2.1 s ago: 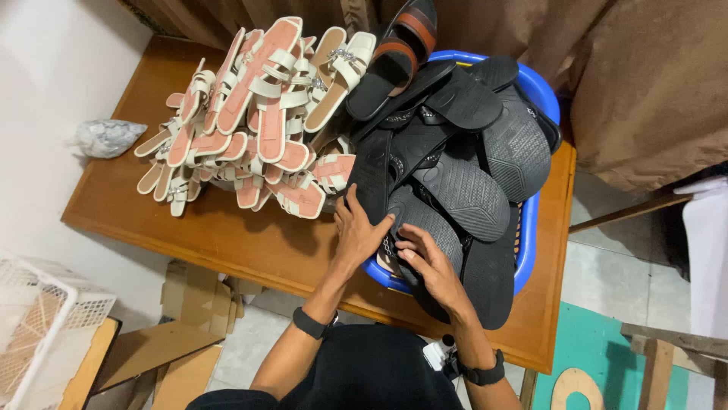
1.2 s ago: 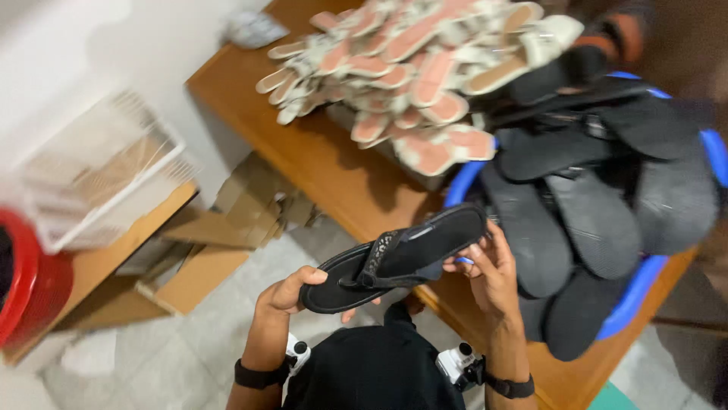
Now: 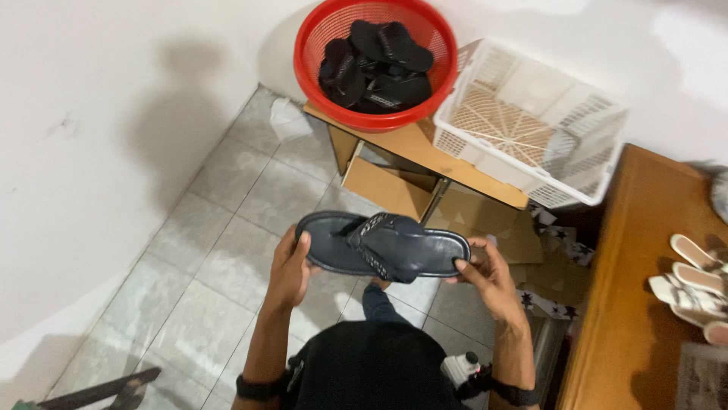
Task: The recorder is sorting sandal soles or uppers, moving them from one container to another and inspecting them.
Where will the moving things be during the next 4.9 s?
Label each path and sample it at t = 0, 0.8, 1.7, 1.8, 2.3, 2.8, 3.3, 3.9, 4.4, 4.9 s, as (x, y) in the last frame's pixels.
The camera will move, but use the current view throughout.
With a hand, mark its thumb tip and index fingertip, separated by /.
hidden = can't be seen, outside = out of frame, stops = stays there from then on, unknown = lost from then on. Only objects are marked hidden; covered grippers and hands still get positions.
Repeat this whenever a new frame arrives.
black flip-flop with patterned strap: (382, 247) (386, 132) (388, 68) (393, 68) (407, 84) (412, 85) (400, 64) stops
left hand: (305, 232)/(319, 229) (332, 105)/(326, 95) (377, 12)/(379, 26) (385, 18)/(385, 35) (407, 53)/(386, 49) (413, 92)/(404, 71) (399, 26)/(401, 5) (382, 84)/(414, 66) (457, 354)/(507, 336) outside
right hand: (458, 262)/(461, 244) (446, 159)/(443, 144) (416, 105)/(425, 97) (415, 103)/(424, 94) (405, 121)/(421, 106) (396, 134)/(414, 120) (417, 65)/(446, 63) (445, 191)/(477, 188) outside outside

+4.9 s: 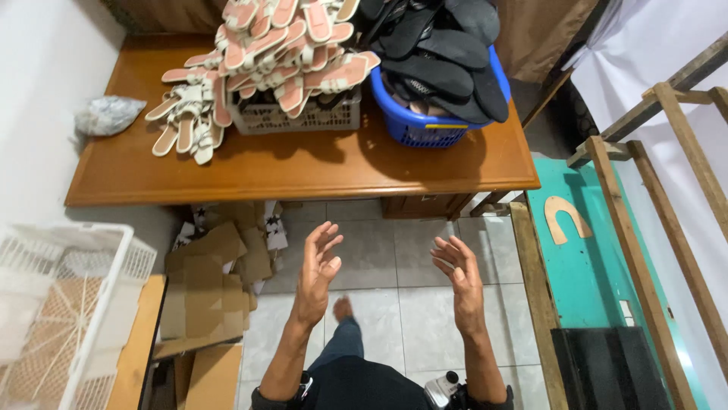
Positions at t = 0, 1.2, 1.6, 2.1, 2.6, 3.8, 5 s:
black flip-flop with patterned strap: (429, 76) (429, 76) (411, 75) (414, 73) (394, 76) outside outside
left hand: (337, 261)/(327, 224) (379, 77)/(370, 71) (379, 75)/(358, 66) (379, 78)/(356, 74) (342, 91)/(331, 90) outside outside
right hand: (455, 271)/(451, 238) (442, 77)/(452, 62) (438, 92)/(446, 54) (452, 80)/(450, 54) (435, 60)/(425, 68) (162, 343)/(178, 347) outside

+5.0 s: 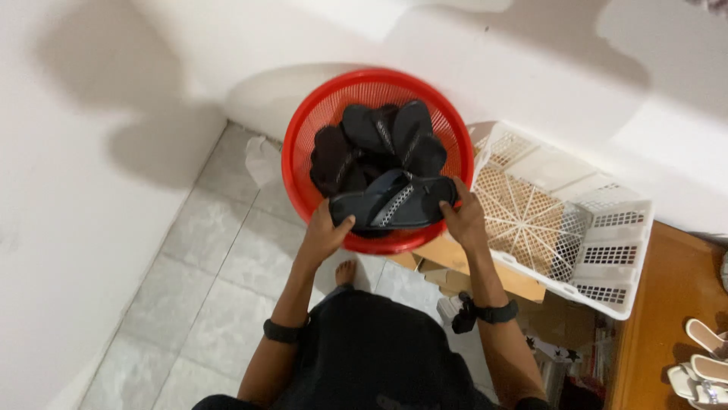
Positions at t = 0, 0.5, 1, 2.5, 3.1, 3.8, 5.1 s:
black flip-flop with patterned strap: (392, 204) (368, 211) (372, 223) stops
left hand: (352, 218)/(329, 198) (338, 229)/(320, 227) (348, 250)/(342, 233) (415, 274)/(432, 248) outside outside outside
right hand: (444, 204)/(458, 177) (395, 215)/(410, 191) (367, 234)/(374, 220) (463, 312)/(517, 302) outside outside outside

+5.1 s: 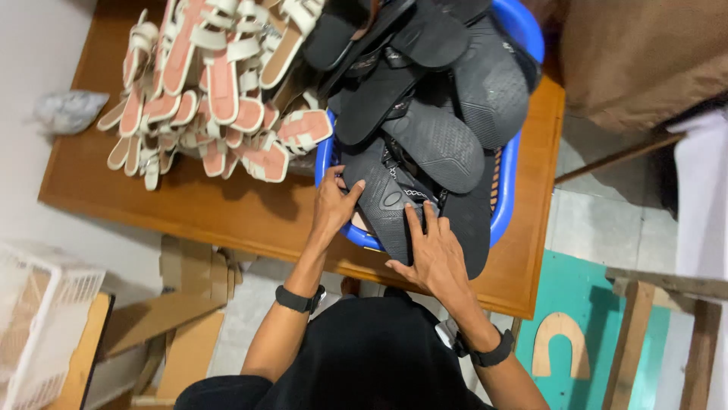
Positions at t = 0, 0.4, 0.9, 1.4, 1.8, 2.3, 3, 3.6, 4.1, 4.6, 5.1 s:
black flip-flop with patterned strap: (381, 203) (376, 215) (240, 289) outside outside outside outside outside outside outside outside
left hand: (362, 184)/(342, 168) (343, 196)/(337, 182) (183, 291)/(166, 280) outside outside outside outside outside outside outside outside
right hand: (391, 267)/(412, 205) (395, 275)/(401, 209) (314, 318)/(313, 236) outside outside outside outside outside outside outside outside

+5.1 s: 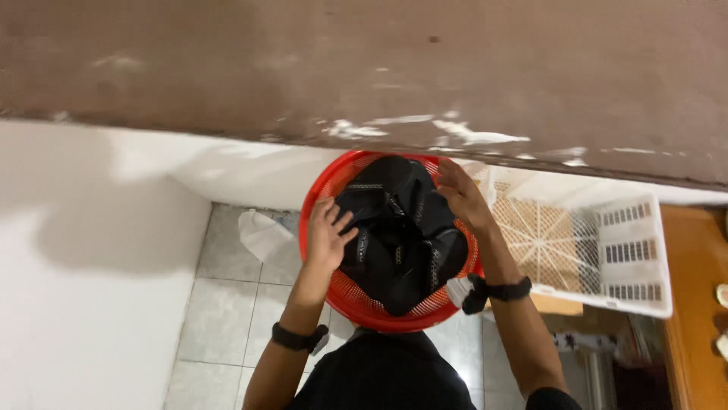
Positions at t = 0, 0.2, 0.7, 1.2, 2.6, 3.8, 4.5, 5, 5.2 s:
left hand: (325, 202)/(330, 195) (327, 209)/(327, 186) (561, 378)/(569, 329) outside outside outside outside outside outside
right hand: (441, 189)/(442, 160) (471, 220)/(476, 186) outside outside outside outside outside outside outside

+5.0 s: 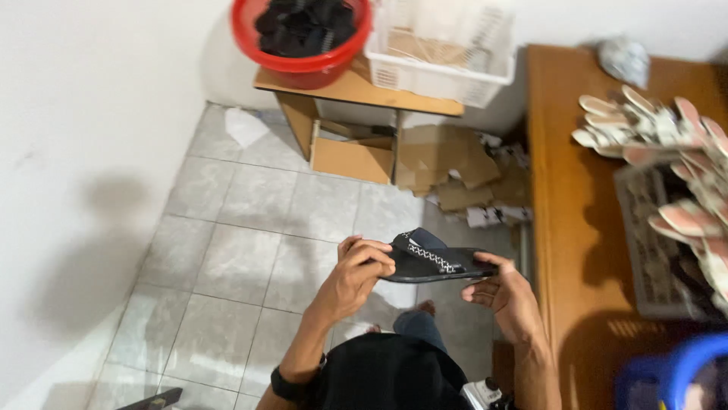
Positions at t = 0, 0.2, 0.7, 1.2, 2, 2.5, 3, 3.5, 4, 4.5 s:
black flip-flop with patterned strap: (432, 261) (399, 225) (381, 105) (358, 50) (302, 13) (317, 49) (320, 55) (316, 60) (272, 12) (272, 12)
left hand: (383, 273)/(390, 274) (357, 245)/(359, 253) (324, 130)/(314, 92) (302, 38)/(297, 35) (280, 7)/(282, 15) (296, 22)/(297, 34) (311, 37)/(310, 47) (313, 41)/(312, 61) outside outside/(330, 4)
right hand: (506, 262)/(481, 256) (460, 229)/(469, 201) (434, 106)/(439, 85) (413, 56)/(414, 50) (315, 29)/(314, 14) (317, 47)/(324, 42) (322, 64)/(326, 30) (314, 67)/(318, 31) outside (345, 30)/(381, 21)

